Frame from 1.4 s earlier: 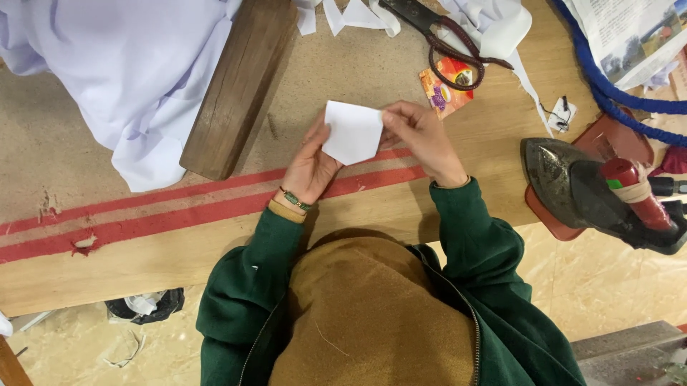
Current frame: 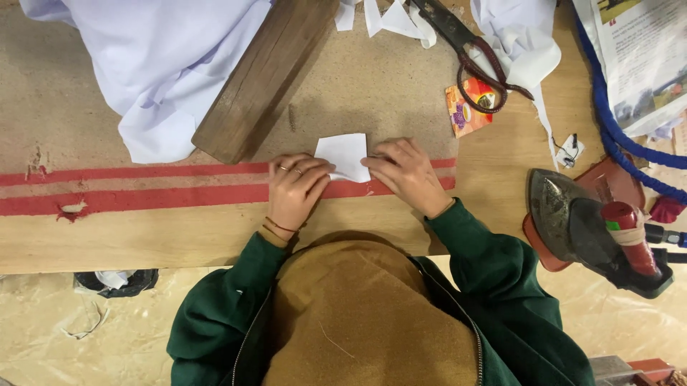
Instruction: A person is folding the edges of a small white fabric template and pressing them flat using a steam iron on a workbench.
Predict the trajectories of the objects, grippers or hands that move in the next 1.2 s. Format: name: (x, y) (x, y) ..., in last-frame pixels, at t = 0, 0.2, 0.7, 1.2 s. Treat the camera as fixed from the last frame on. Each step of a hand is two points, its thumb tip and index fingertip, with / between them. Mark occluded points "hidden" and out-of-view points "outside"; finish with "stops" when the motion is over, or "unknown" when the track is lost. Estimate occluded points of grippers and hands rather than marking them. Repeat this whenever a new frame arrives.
left hand: (332, 171)/(331, 166) (329, 156)/(323, 146) (329, 143)/(312, 130) (328, 146)/(312, 140)
right hand: (370, 166)/(365, 162) (363, 153)/(369, 154) (361, 136)/(369, 141) (359, 136)/(370, 140)

